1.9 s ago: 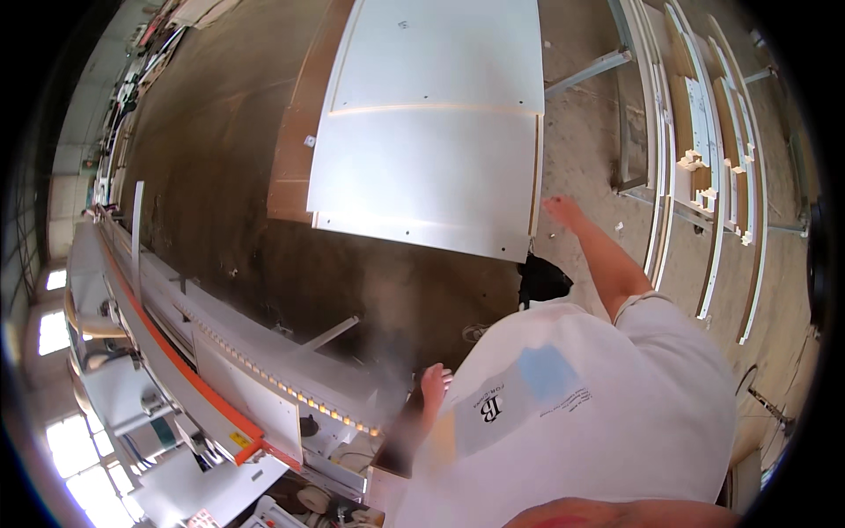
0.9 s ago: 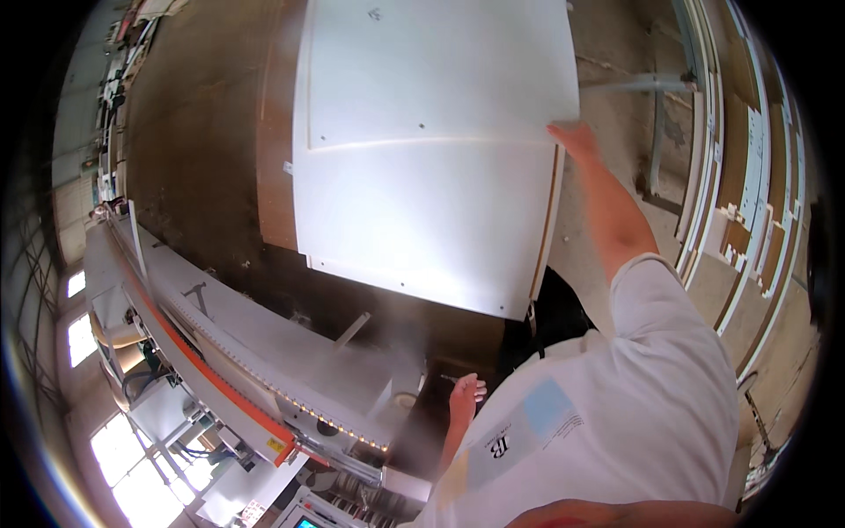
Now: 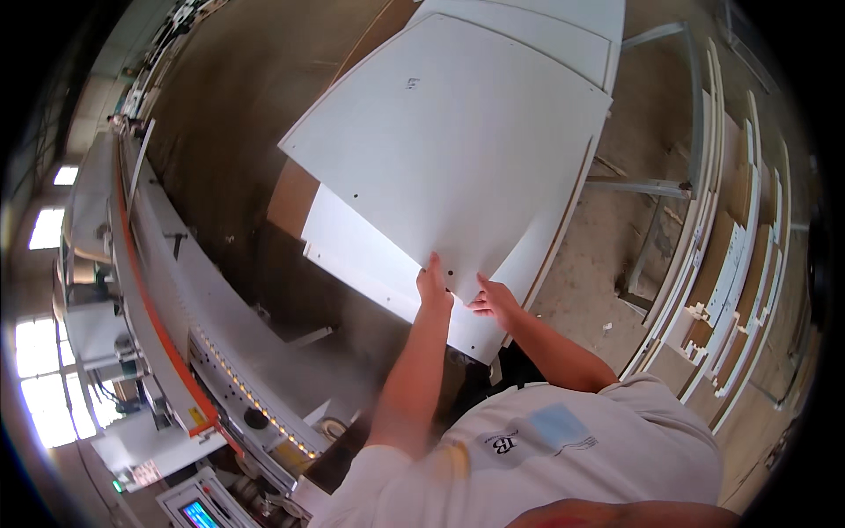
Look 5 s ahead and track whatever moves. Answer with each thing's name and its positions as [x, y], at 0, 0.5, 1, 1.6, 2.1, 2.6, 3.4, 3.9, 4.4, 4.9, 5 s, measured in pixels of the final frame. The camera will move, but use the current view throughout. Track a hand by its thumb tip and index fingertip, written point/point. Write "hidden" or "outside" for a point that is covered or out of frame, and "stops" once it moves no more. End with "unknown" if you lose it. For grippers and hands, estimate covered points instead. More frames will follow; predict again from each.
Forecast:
square white panel: [456, 139] [397, 246] [337, 398] [328, 426] [322, 428] [311, 460] [358, 394] [350, 404] [331, 435] [337, 443] [338, 437]
metal air blow gun with hose: hidden hidden [261, 517] [261, 517] [261, 517] [261, 517] [257, 518] [282, 510] [316, 467] [350, 527] [400, 512]
left hand: [432, 254]/[441, 256] [378, 357]/[386, 357] [355, 463]/[365, 462] [336, 506]/[348, 503] [340, 503]/[354, 501] [346, 520]/[346, 521] [264, 502]/[270, 504] [300, 497]/[303, 501] [339, 447]/[345, 452] [372, 505]/[380, 507] [419, 499]/[423, 499]
right hand: [483, 270]/[476, 291] [533, 255]/[541, 271] [476, 383]/[486, 384] [496, 334]/[511, 327] [495, 334]/[511, 329] [475, 355]/[485, 346] [498, 361]/[502, 350] [500, 358]/[503, 343] [464, 388]/[474, 381] [461, 382]/[460, 389] [455, 373]/[456, 379]

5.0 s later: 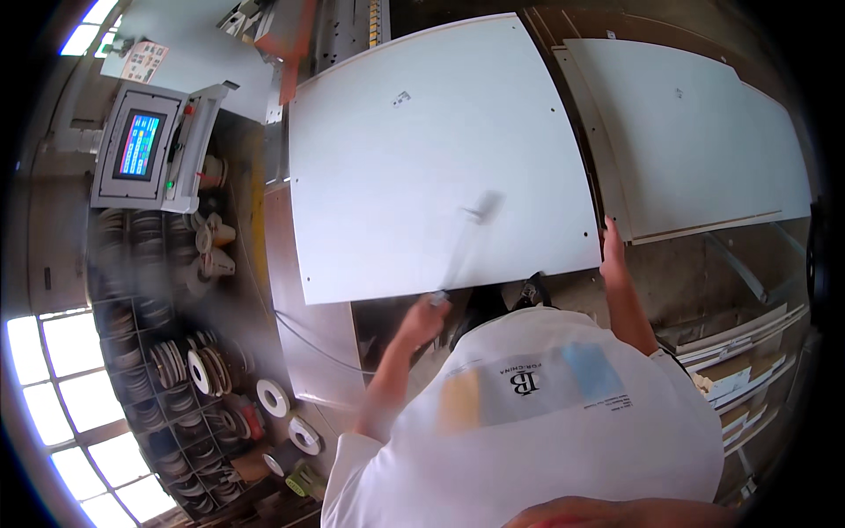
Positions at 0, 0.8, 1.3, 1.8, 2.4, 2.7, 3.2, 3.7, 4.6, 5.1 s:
square white panel: [438, 165] [436, 167] [435, 155] [438, 156] [426, 162] [421, 156] [412, 120] [412, 6] stops
metal air blow gun with hose: [444, 290] [452, 392] [346, 365] [434, 295] [373, 325] [377, 298] [369, 242] [440, 286] [531, 283] [554, 210]
left hand: [440, 304]/[436, 310] [456, 399]/[448, 391] [353, 363]/[363, 371] [449, 307]/[441, 305] [389, 319]/[394, 324] [390, 292]/[392, 285] [385, 238]/[386, 230] [443, 296]/[427, 293] [528, 293]/[514, 281] [552, 221]/[539, 214]
right hand: [606, 218]/[591, 226] [595, 212]/[594, 212] [596, 209]/[595, 208] [600, 211]/[597, 215] [557, 241]/[569, 231] [554, 235]/[570, 224] [545, 177]/[558, 171] [583, 168]/[577, 173] [619, 305]/[612, 313] [597, 334]/[596, 336]

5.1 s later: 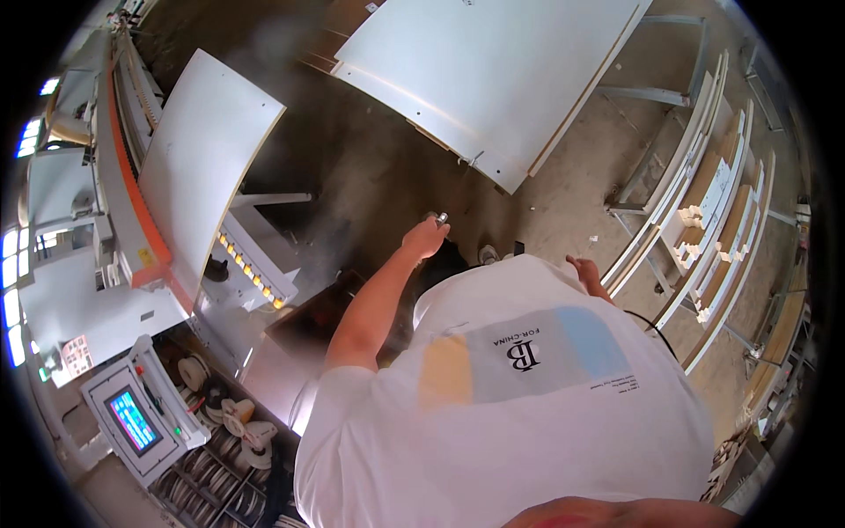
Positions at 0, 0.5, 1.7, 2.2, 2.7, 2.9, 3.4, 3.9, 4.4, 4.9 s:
metal air blow gun with hose: [442, 218] [328, 125] [480, 109] [366, 188] [418, 297] [385, 312] [225, 400] [209, 408] [208, 391] [208, 391]
left hand: [448, 228]/[435, 227] [344, 133]/[345, 147] [480, 125]/[471, 133] [376, 196]/[372, 208] [426, 302]/[414, 301] [397, 316]/[385, 309] [234, 388]/[231, 391] [208, 396]/[212, 399] [227, 326]/[224, 328] [427, 243]/[427, 234]
right hand: [569, 265]/[570, 266] [568, 229]/[566, 231] [549, 287]/[548, 288] [575, 265]/[575, 261] [539, 173]/[535, 181] [507, 133]/[505, 146] [455, 199]/[463, 203] [438, 197]/[444, 197] [494, 221]/[499, 227] [536, 195]/[535, 202]

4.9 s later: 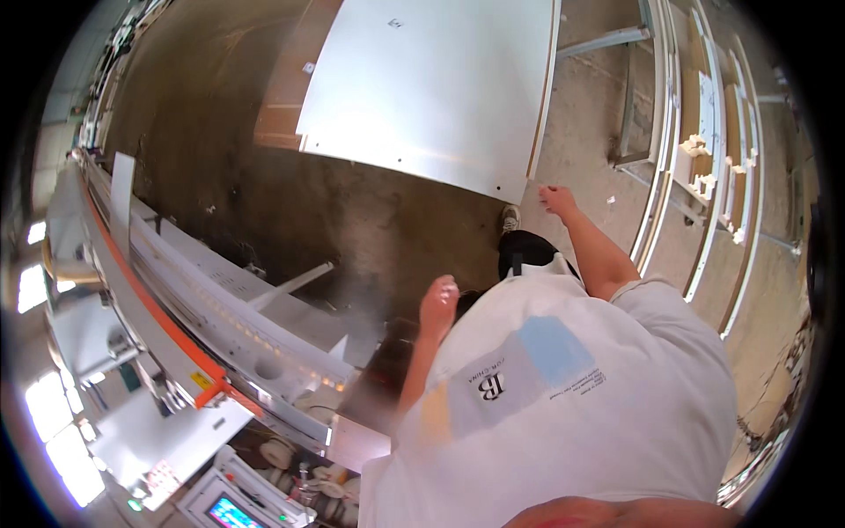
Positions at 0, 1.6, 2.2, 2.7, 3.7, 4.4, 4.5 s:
rectangular white panel: [442, 59] [473, 57] [526, 56] [392, 36] [420, 123] [445, 145] [442, 159]
left hand: [455, 289]/[452, 280] [456, 216]/[443, 184] [501, 238]/[491, 201] [411, 249]/[381, 222] [383, 298]/[382, 285] [420, 323]/[415, 308] [407, 332]/[402, 315]
right hand: [539, 192]/[540, 198] [567, 204]/[569, 223] [711, 237]/[717, 265] [324, 311]/[258, 212] [612, 129]/[617, 149] [638, 169]/[634, 178] [637, 188]/[624, 195]

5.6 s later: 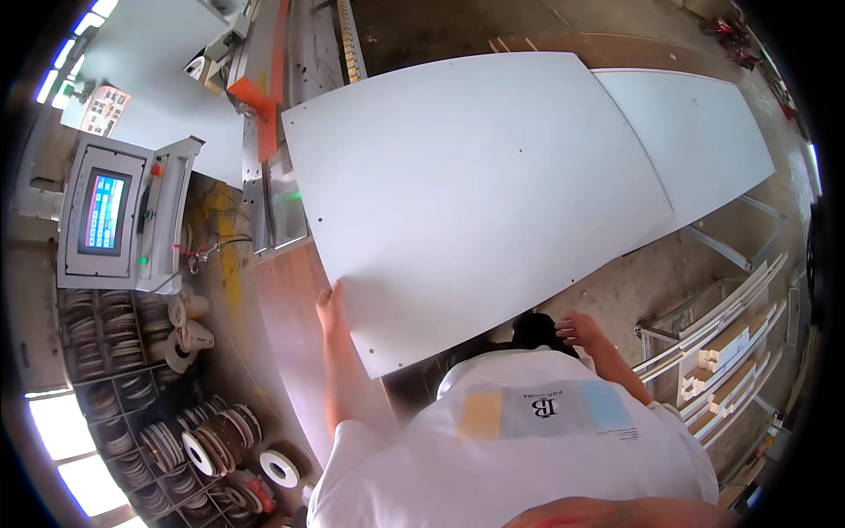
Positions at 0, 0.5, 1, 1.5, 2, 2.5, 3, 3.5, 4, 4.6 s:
rectangular white panel: [482, 191] [552, 124] [533, 115] [464, 158] [415, 164] [394, 141] [388, 106] [368, 67] outside outside
left hand: [338, 284]/[342, 292] [387, 315]/[365, 299] [390, 320]/[369, 304] [358, 323]/[340, 307] [337, 323]/[320, 307] [328, 286]/[312, 272] [313, 232]/[299, 220] [314, 195]/[304, 186] [377, 192]/[381, 200] [420, 171]/[417, 180]
right hand: [568, 310]/[561, 319] [625, 245]/[613, 252] [642, 235]/[626, 234] [639, 260]/[621, 259] [622, 252]/[599, 254] [612, 214]/[588, 221] [587, 166]/[573, 175] [571, 135]/[566, 148] [592, 193]/[590, 202] unknown

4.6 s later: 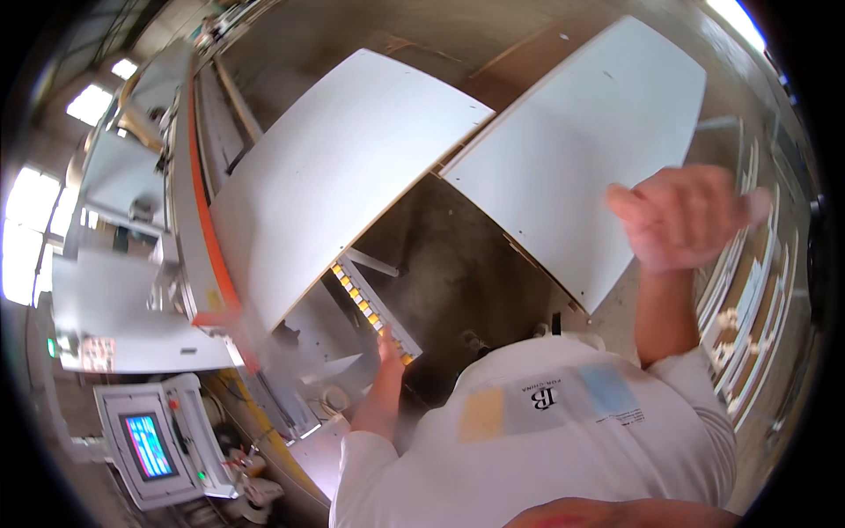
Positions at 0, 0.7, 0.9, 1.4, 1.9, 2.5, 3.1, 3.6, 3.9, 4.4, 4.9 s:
long white panel: [588, 145] [588, 145] [588, 145] [588, 145] [588, 145] [588, 145] [638, 122] [639, 125] [647, 128] [624, 152] [545, 251]
left hand: [388, 324]/[390, 327] [384, 324]/[390, 324] [388, 320]/[393, 323] [385, 320]/[391, 320] [384, 316]/[389, 318] [490, 297]/[491, 297] [541, 275]/[540, 284] [544, 273]/[546, 281] [532, 256]/[534, 263] [478, 299]/[480, 306] [426, 391]/[431, 402]
right hand: [751, 182]/[722, 227] [756, 342]/[721, 364] [713, 373]/[675, 387] [679, 353]/[640, 370] [760, 380]/[712, 390] [614, 315]/[602, 328] [584, 418]/[579, 423] [584, 414]/[576, 417] [618, 377]/[613, 378] [651, 219]/[641, 226] [625, 275]/[609, 269]

